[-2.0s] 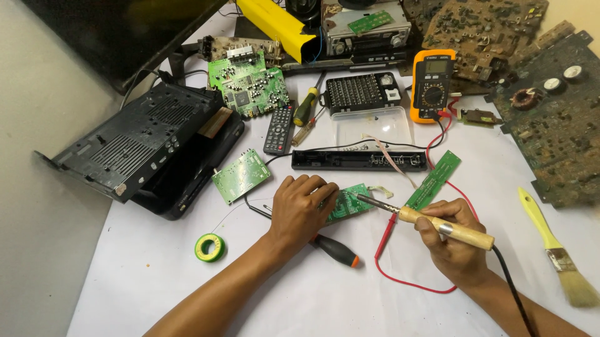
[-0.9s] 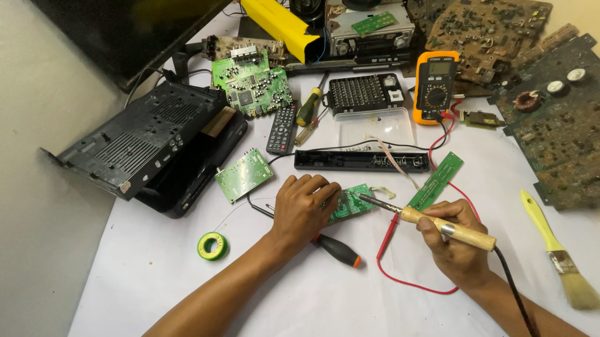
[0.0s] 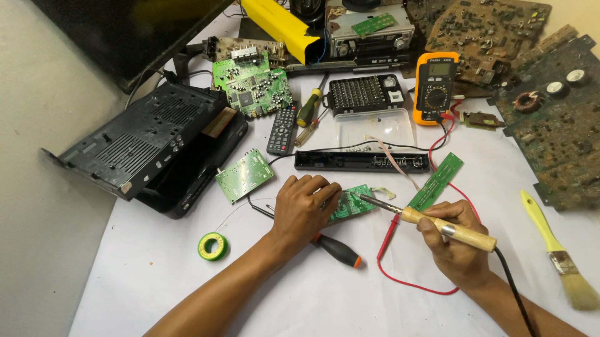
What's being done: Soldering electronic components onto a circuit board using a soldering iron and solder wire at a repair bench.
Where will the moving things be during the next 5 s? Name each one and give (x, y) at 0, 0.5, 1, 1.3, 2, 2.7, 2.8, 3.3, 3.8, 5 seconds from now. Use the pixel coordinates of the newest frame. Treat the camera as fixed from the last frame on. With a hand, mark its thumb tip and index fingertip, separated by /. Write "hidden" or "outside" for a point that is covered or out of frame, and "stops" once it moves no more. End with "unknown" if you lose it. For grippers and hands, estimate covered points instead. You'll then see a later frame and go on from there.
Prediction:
soldering iron with wooden handle: (431, 224) (430, 224) (429, 225) (428, 226) (426, 229) (457, 197) (465, 203) (442, 221) (429, 232) (426, 231)
right hand: (425, 221)/(436, 218) (424, 222)/(434, 217) (423, 223)/(430, 218) (422, 224)/(430, 218) (420, 227)/(430, 220) (468, 201)/(461, 191) (469, 203)/(462, 197) (435, 218)/(448, 215) (422, 229)/(436, 226) (421, 226)/(432, 226)

